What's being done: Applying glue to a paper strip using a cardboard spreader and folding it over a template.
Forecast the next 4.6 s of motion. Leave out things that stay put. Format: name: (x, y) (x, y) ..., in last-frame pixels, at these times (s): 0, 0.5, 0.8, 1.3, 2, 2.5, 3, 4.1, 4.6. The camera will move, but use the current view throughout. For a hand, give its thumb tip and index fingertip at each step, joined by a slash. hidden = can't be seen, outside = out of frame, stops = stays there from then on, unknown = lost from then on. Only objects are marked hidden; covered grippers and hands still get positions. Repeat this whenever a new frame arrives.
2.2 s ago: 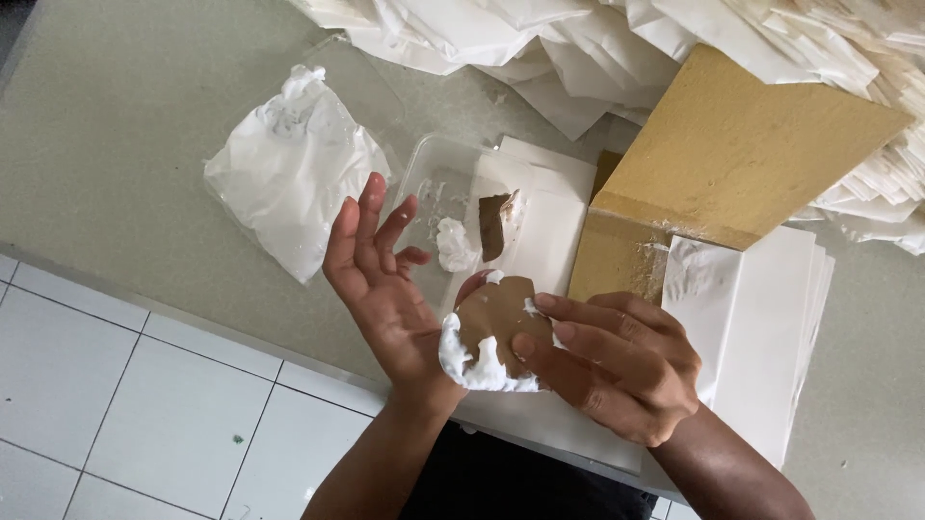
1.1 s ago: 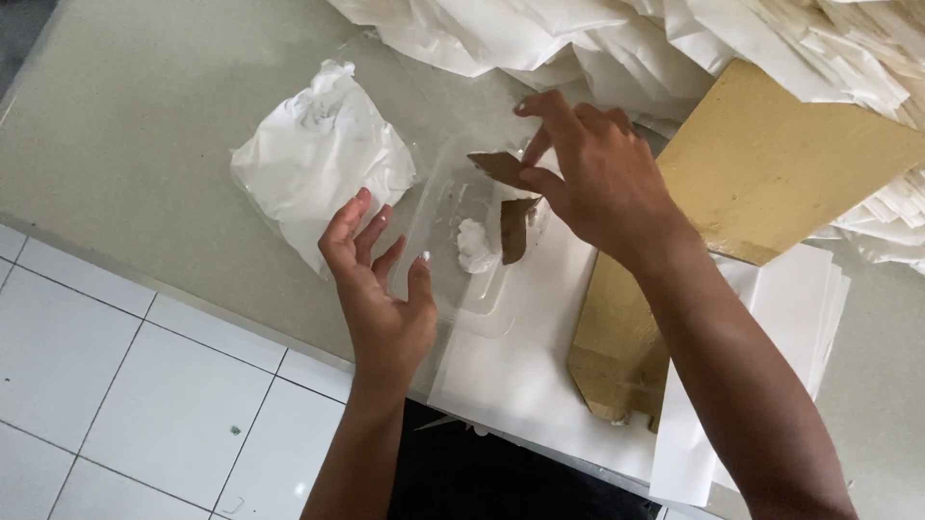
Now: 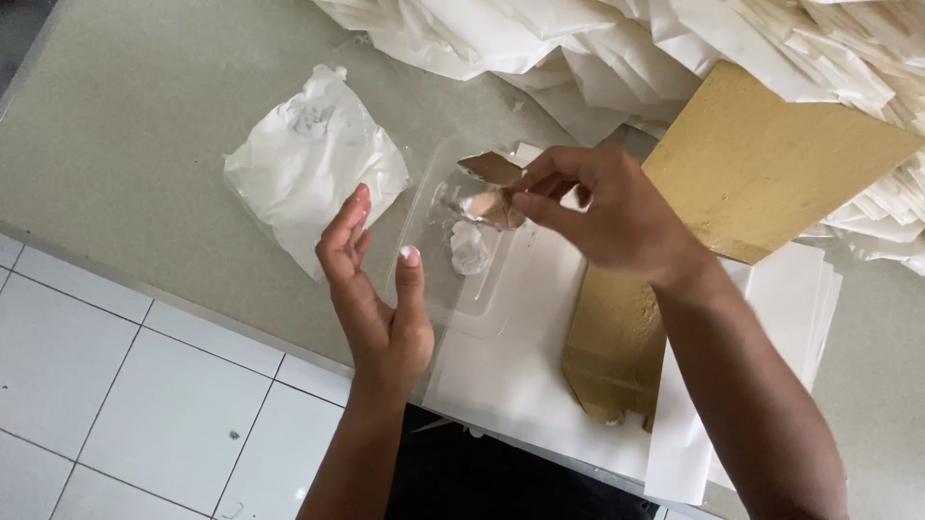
fan-shaped cardboard spreader: (490, 168) (490, 168) (490, 168) (490, 168) (488, 195) (512, 178) (580, 153) (563, 239) (536, 200)
bent brown cardboard scrap: (491, 208) (518, 212) (525, 211) (525, 211) (525, 211) (525, 211) (500, 212) (507, 200) (501, 204)
left hand: (407, 251)/(365, 205) (426, 255)/(376, 207) (427, 254)/(376, 204) (446, 239)/(397, 195) (423, 226)/(375, 186) (422, 234)/(390, 201) (486, 241)/(493, 244) (469, 194)/(475, 188) (486, 209)/(482, 194)
right hand: (512, 200)/(510, 200) (565, 176)/(535, 199) (546, 261)/(547, 189) (533, 216)/(541, 152) (500, 225)/(505, 219) (531, 198)/(538, 189) (607, 170)/(622, 181) (598, 250)/(606, 222) (544, 206)/(550, 203)

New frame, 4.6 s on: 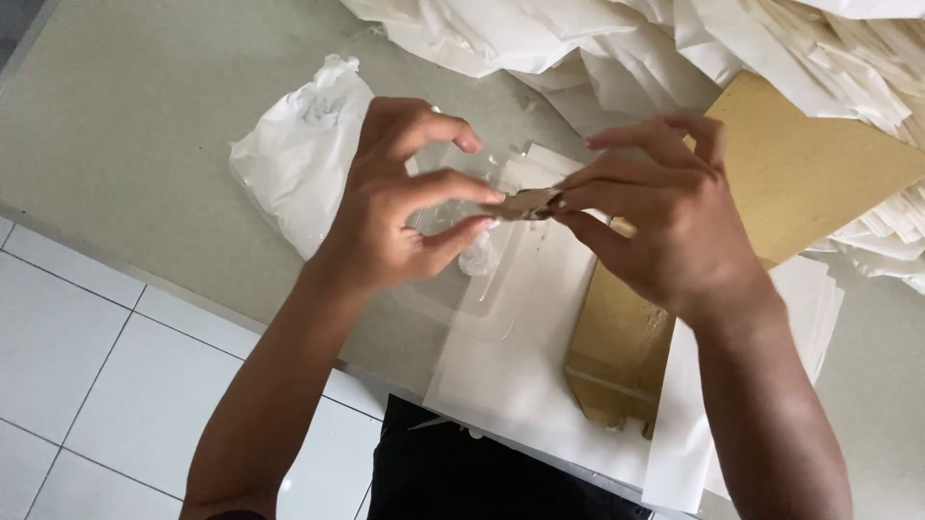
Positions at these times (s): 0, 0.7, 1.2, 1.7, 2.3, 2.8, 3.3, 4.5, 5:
fan-shaped cardboard spreader: (546, 204) (577, 238) (589, 240) (587, 289) (550, 382) (549, 370) (553, 351) (542, 301) (575, 294)
clear plastic glue container: (468, 246) (468, 246) (468, 246) (468, 246) (468, 246) (468, 246) (468, 246) (487, 260) (488, 261)
left hand: (495, 211)/(492, 195) (481, 220)/(498, 217) (478, 212)/(497, 170) (504, 252)/(527, 222) (546, 296)/(543, 201) (540, 289)/(552, 231) (526, 333)/(528, 262) (418, 276)/(412, 220) (420, 273)/(414, 220)
right hand: (553, 210)/(560, 207) (584, 251)/(596, 245) (611, 266)/(620, 262) (598, 324)/(618, 351) (601, 418)/(622, 423) (591, 403)/(608, 405) (590, 380)/(626, 385) (566, 287)/(592, 256) (590, 285)/(633, 246)

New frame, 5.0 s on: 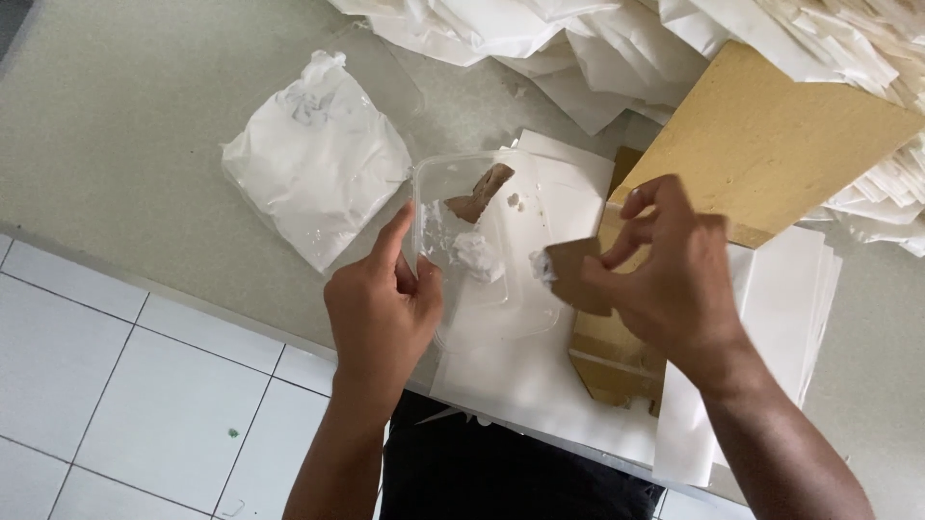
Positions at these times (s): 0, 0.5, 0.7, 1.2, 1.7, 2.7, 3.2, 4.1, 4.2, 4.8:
fan-shaped cardboard spreader: (572, 273) (561, 239) (552, 253) (544, 217) (658, 265) (736, 316) (752, 308) (705, 304) (697, 314) (693, 313)
clear plastic glue container: (484, 246) (472, 248) (468, 245) (464, 247) (455, 226) stops
left hand: (418, 263)/(409, 210) (413, 248)/(416, 194) (410, 239)/(419, 183) (407, 230)/(419, 177) (416, 205)/(386, 149) (724, 315)/(710, 308) (743, 299)/(763, 255) (607, 226)/(640, 195) (605, 227)/(640, 194) (592, 238)/(637, 196)
right hand: (588, 264)/(628, 223) (582, 253)/(604, 249) (579, 269)/(569, 293) (559, 233)/(554, 246) (688, 260)/(738, 251) (815, 298)/(735, 274) (760, 321)/(764, 308) (725, 325)/(706, 307) (717, 337)/(696, 317) (730, 330)/(692, 310)

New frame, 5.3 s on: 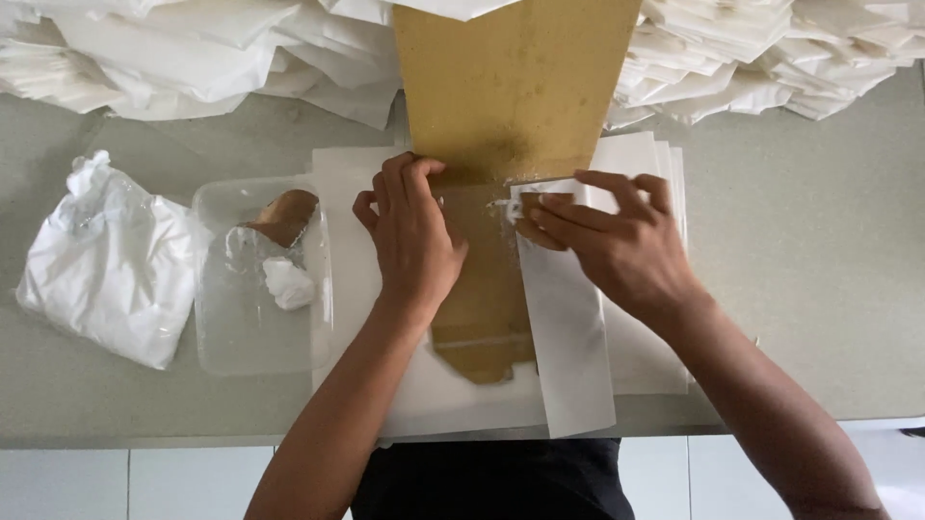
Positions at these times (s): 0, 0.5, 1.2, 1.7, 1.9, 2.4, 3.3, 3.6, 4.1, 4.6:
fan-shaped cardboard spreader: (541, 218) (554, 278) (566, 311) (530, 321) (543, 291) (586, 215) (495, 335) (525, 317) (568, 298) (554, 323)
white paper with folded strip: (562, 308) (562, 308) (562, 308) (562, 308) (562, 308) (562, 308) (562, 308) (563, 287) (573, 268) (574, 289)
right hand: (567, 215)/(533, 214) (579, 278)/(551, 294) (574, 323)/(557, 319) (558, 320)/(546, 327) (568, 297)/(546, 300) (602, 223)/(595, 213) (516, 346)/(517, 364) (533, 324)/(535, 340) (576, 312)/(581, 318) (557, 337)/(575, 337)

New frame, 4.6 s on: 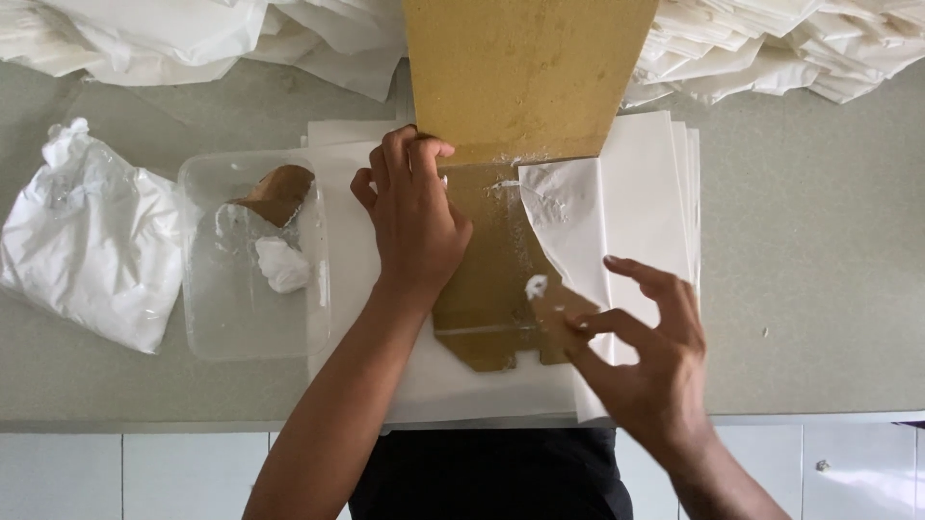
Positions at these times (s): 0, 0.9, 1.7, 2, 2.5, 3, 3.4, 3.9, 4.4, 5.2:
fan-shaped cardboard spreader: (559, 309) (629, 173) (599, 100) (594, 106) (592, 94) (632, 137) (613, 228) (578, 260) (535, 301) (571, 286)
white paper with folded strip: (581, 274) (574, 292) (581, 299) (605, 285) (567, 310) stops
left hand: (422, 213)/(445, 161) (535, 293)/(539, 297) (564, 299)/(565, 306) (619, 324)/(611, 331) (449, 170)/(403, 112) (440, 148)/(390, 94) (436, 152)/(390, 96) (439, 157)/(397, 98) (439, 149)/(397, 106) (439, 153)/(399, 107)
right hand: (562, 324)/(581, 325) (657, 187)/(657, 181) (605, 104)/(612, 132) (601, 106)/(606, 136) (600, 107)/(604, 106) (662, 144)/(658, 137) (631, 228)/(628, 232) (594, 264)/(602, 284) (564, 305)/(552, 311) (594, 297)/(579, 290)

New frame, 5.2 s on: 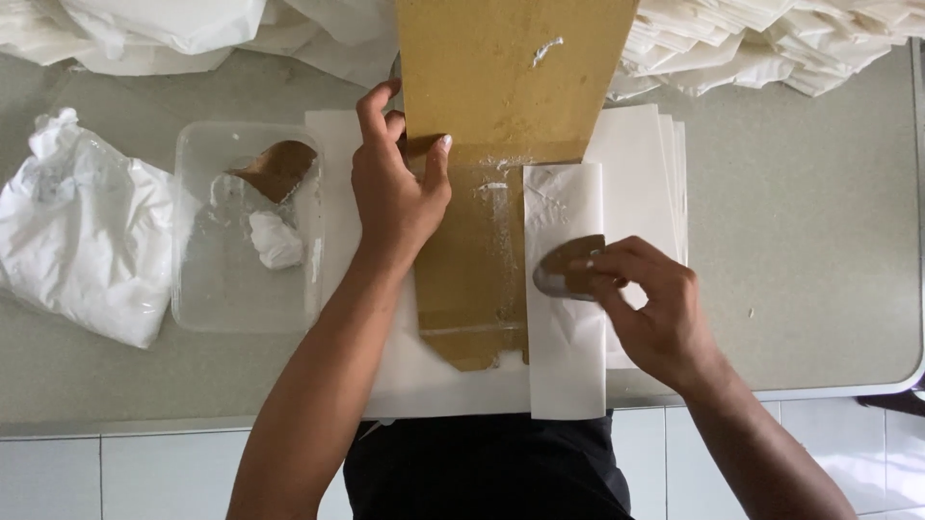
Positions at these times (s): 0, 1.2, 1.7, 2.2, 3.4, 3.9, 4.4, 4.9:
fan-shaped cardboard spreader: (569, 269) (591, 266) (606, 268) (574, 291) (529, 361) (537, 367) (538, 317) (571, 308)
right hand: (591, 278)/(577, 272) (593, 279)/(608, 276) (598, 284)/(596, 271) (574, 284)/(580, 299) (543, 347)/(555, 370) (545, 357)/(548, 379) (544, 305)/(545, 323) (573, 326)/(605, 286)

